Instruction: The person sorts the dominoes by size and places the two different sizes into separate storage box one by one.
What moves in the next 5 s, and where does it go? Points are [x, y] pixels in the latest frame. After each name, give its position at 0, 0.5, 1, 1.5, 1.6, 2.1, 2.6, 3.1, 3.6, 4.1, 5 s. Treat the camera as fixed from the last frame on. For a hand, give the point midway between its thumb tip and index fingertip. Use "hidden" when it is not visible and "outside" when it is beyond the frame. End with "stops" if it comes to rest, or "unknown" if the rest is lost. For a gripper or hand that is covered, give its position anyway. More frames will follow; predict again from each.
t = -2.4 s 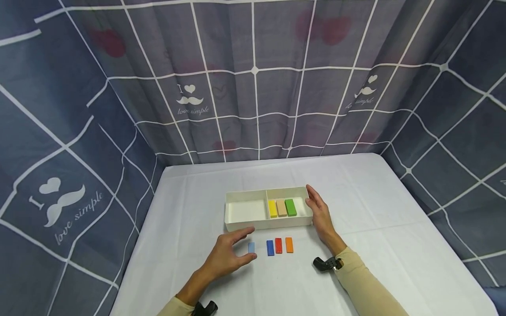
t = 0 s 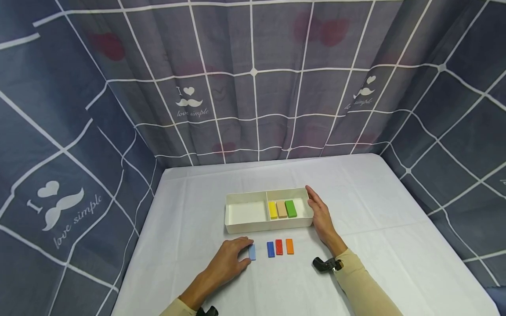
light blue domino: [252, 252] [251, 250] [251, 241] [247, 225] [246, 221] [248, 209] [254, 203] [257, 204] [261, 204] [262, 206] [263, 210]
left hand: [249, 253] [249, 252] [248, 243] [243, 227] [243, 223] [244, 210] [252, 205] [256, 205] [260, 205] [262, 208] [263, 211]

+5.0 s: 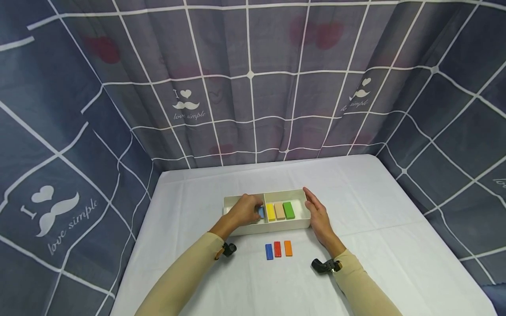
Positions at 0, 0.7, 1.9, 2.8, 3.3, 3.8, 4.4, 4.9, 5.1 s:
left hand: [261, 213] [261, 213] [264, 213] [269, 236] [271, 249] [270, 253] stops

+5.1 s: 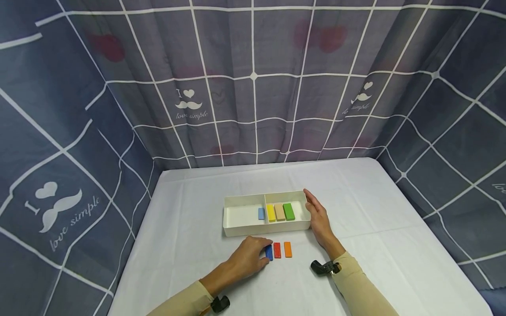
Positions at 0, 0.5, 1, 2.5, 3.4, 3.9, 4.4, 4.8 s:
dark blue domino: [270, 252] [270, 247] [268, 237] [255, 210] stops
left hand: [270, 254] [270, 249] [269, 239] [254, 210] stops

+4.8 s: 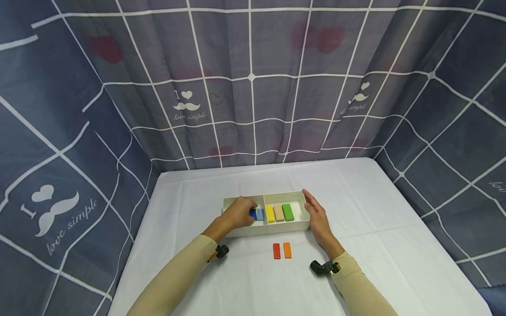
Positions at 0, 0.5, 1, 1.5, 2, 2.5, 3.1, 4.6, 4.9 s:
left hand: [253, 215] [258, 213] [266, 215] [276, 227] [279, 240] [281, 249] [278, 252] [278, 250] [277, 245]

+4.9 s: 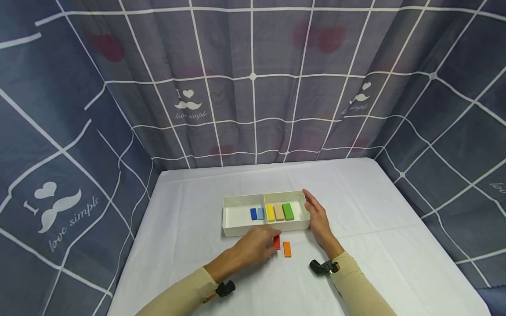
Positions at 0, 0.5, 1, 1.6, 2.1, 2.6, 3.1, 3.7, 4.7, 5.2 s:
red domino: [277, 242] [274, 235] [263, 222] [252, 213] [246, 211] [247, 212] [247, 214] [247, 214] hidden hidden
left hand: [278, 244] [274, 237] [263, 223] [251, 215] [245, 212] [246, 214] [246, 215] [245, 216] [259, 214] [268, 218]

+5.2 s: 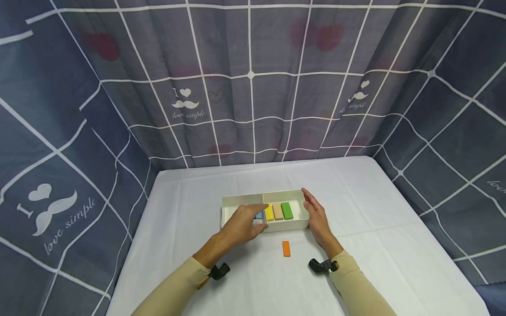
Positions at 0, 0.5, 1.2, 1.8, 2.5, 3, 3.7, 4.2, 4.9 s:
orange domino: [286, 248] [286, 248] [286, 248] [286, 248] [287, 249] [286, 248] [285, 245] [284, 241] [267, 223]
left hand: [267, 218] [279, 232] [285, 245] [288, 248] [289, 250] [288, 249] [288, 246] [285, 241] [268, 224]

